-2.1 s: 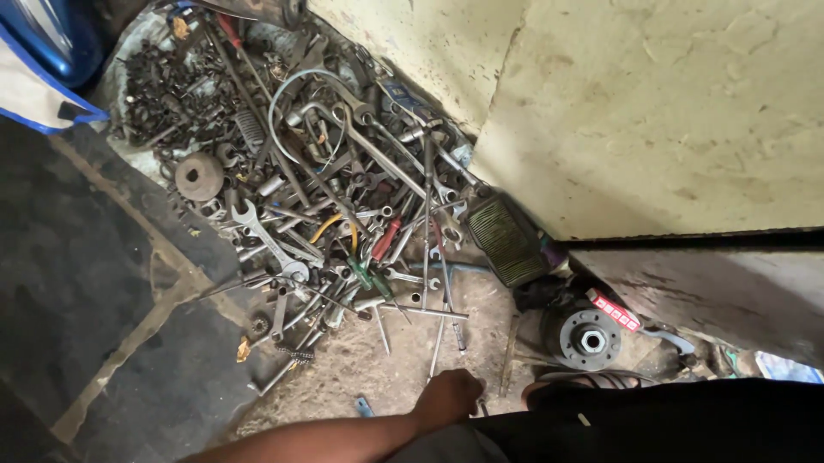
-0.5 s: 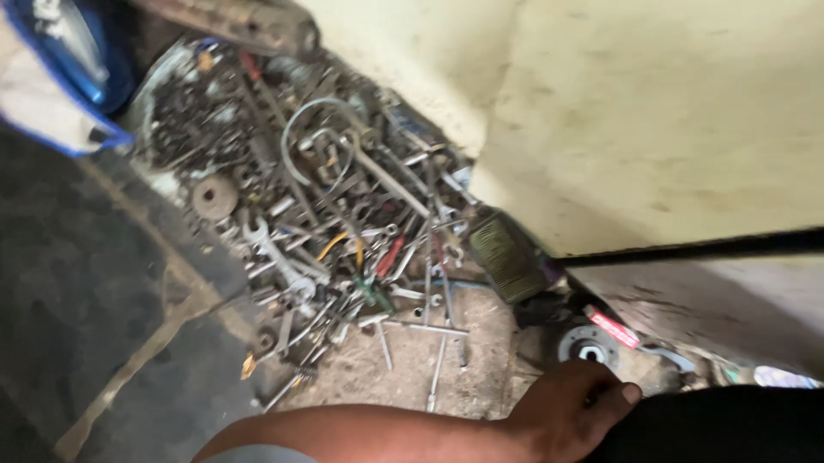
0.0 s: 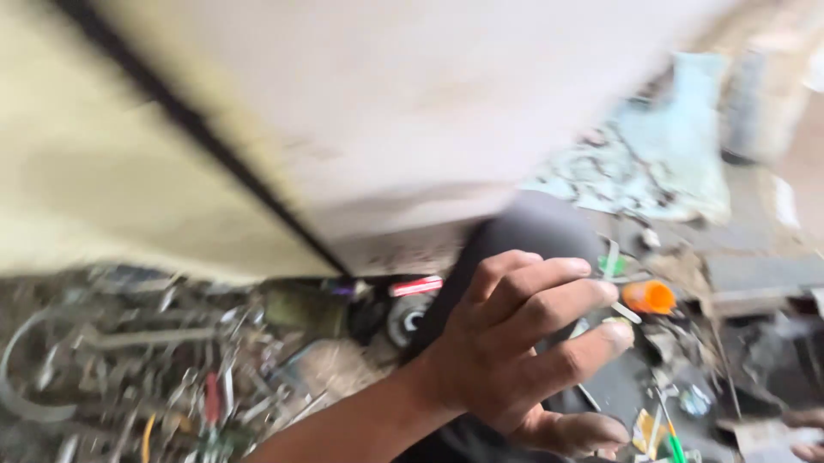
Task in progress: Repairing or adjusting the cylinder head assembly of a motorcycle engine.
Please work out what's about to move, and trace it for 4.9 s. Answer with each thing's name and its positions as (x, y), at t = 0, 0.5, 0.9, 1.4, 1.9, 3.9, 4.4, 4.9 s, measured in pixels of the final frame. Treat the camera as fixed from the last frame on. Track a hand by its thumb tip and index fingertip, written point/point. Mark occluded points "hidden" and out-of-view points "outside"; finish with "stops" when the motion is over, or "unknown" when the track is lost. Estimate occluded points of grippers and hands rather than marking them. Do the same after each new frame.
left hand: (633, 426)/(619, 322) outside outside outside outside (803, 82)/(790, 88) outside/(817, 116) outside
right hand: (785, 441)/(780, 409) outside outside outside outside outside outside outside

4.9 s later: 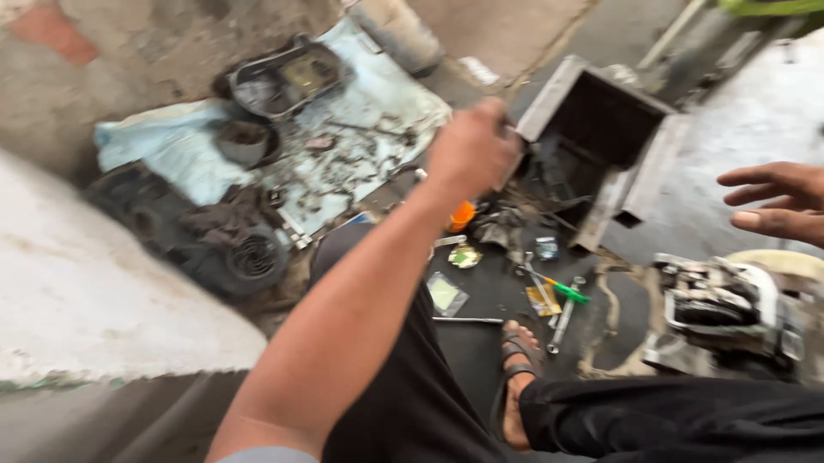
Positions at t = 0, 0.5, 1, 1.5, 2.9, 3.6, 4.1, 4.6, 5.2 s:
red-handled pliers: hidden (694, 449) (694, 449) (694, 449) (694, 449) hidden hidden hidden outside
left hand: (514, 134)/(506, 128) (688, 262)/(690, 259) (697, 255)/(694, 246) (751, 269)/(741, 257) (739, 235)/(750, 216) (710, 227)/(713, 206) (726, 251)/(744, 233) (770, 243)/(769, 240) (739, 257)/(752, 255)
right hand: (731, 221)/(731, 182) outside (760, 280)/(759, 264) (784, 320)/(781, 301) unknown

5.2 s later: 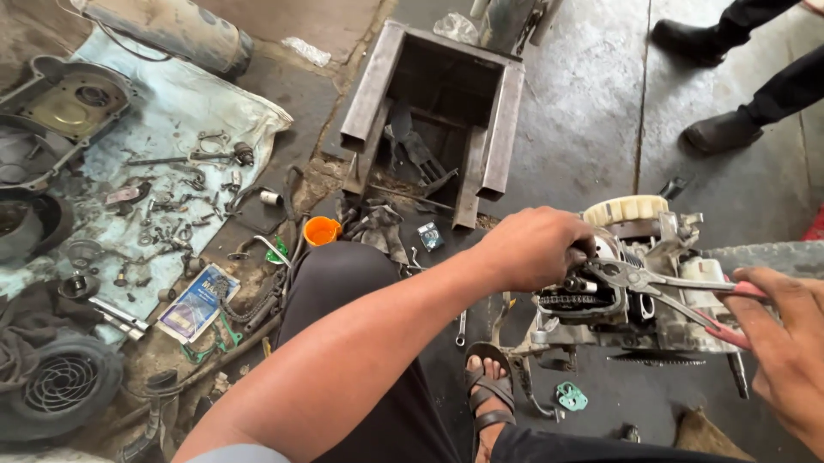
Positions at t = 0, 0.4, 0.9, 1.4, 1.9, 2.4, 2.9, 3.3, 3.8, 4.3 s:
red-handled pliers: (659, 287) (656, 289) (658, 258) (726, 242) (669, 266) (661, 287) stops
left hand: (576, 257)/(588, 249) (571, 260)/(580, 254) (569, 258)/(589, 250) (580, 266)/(582, 247) (582, 278)/(572, 252) (580, 274)/(575, 249) (575, 273)/(578, 252) (585, 270)/(565, 257) (586, 269)/(569, 254) (587, 270)/(572, 259)
right hand: (766, 341)/(725, 293) (762, 348)/(726, 292) (742, 262)/(734, 233) (752, 307)/(742, 276) (656, 326)/(689, 297) (671, 298)/(687, 272) (664, 292)/(673, 263) (647, 281)/(652, 253) (649, 290)/(652, 263) (655, 288)/(653, 259)

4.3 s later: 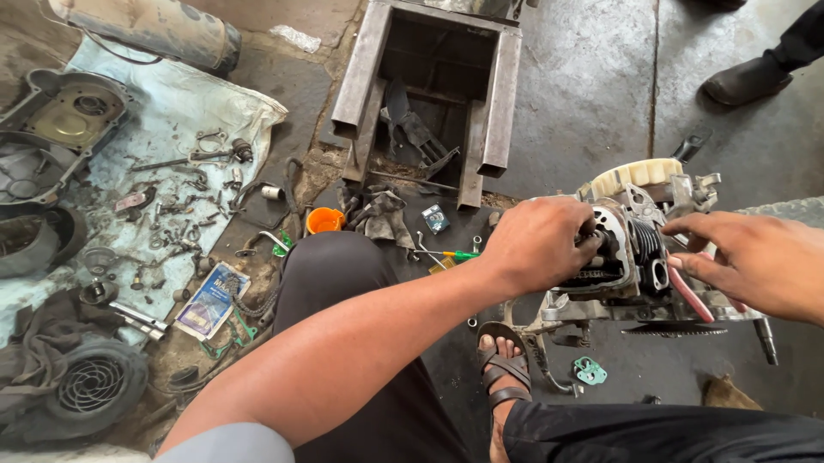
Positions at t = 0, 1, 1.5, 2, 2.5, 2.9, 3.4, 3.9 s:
red-handled pliers: (675, 269) (675, 269) (696, 209) (709, 243) (597, 308) (590, 314) (594, 309) (651, 293)
left hand: (597, 246)/(581, 235) (599, 245)/(578, 235) (597, 240)/(582, 227) (566, 227)/(570, 214) (575, 227)/(576, 219) (567, 234)/(571, 224) stops
right hand: (673, 259)/(671, 227) (677, 296)/(686, 227) (698, 270)/(699, 214) (744, 313)/(721, 274) (616, 374)/(591, 342) (593, 359)/(575, 331) (606, 353)/(593, 336) (703, 330)/(672, 326)

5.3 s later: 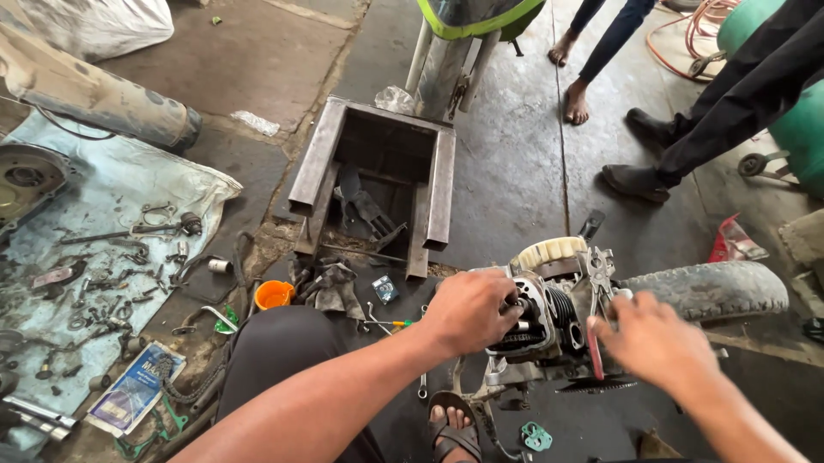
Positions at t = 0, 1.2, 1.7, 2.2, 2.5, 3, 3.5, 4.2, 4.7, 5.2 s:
red-handled pliers: (599, 304) (594, 378) (594, 378) (594, 378) (594, 378) (594, 378) (604, 306) (540, 380) (538, 372) (582, 341)
left hand: (520, 312)/(504, 303) (492, 296)/(488, 281) (463, 329)/(464, 320) (481, 316)/(477, 304) (484, 306)/(477, 297) (514, 318)/(505, 306) (517, 310)/(505, 301) (501, 304)/(507, 293) (500, 306)/(502, 298) (500, 305)/(501, 300)
right hand: (595, 322)/(621, 307) (551, 323)/(557, 305) (522, 316)/(519, 292) (523, 315)/(528, 302) (524, 315)/(526, 301) (562, 299)/(572, 278) (589, 357)/(619, 319) (561, 446)/(540, 417) (556, 415)/(534, 386) (623, 335)/(607, 346)

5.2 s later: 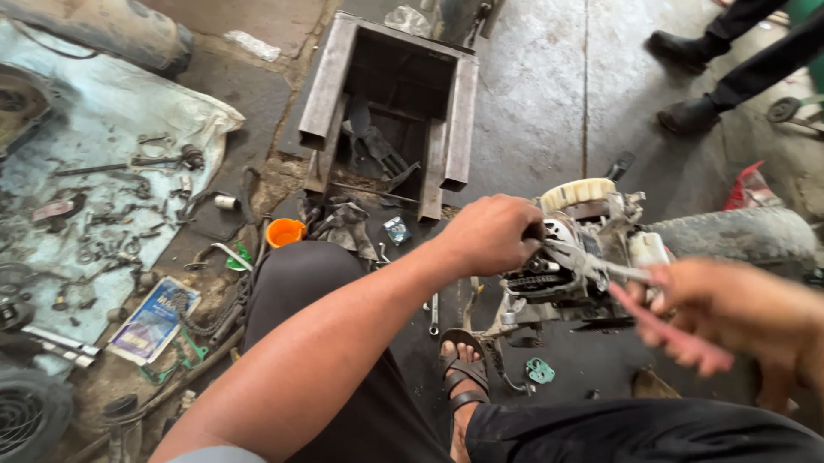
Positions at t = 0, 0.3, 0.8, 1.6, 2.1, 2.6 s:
red-handled pliers: (614, 282) (640, 260) (657, 229) (645, 314) stops
left hand: (530, 245)/(530, 239) (534, 248)/(536, 243) (544, 256)/(531, 238) (548, 250)/(534, 238) (522, 224)/(519, 209) (540, 248)/(532, 238)
right hand: (655, 276)/(635, 288) (703, 286)/(685, 277) (671, 259)/(683, 259) (571, 253)/(572, 232) (557, 262)/(555, 245) (552, 263)/(554, 236)

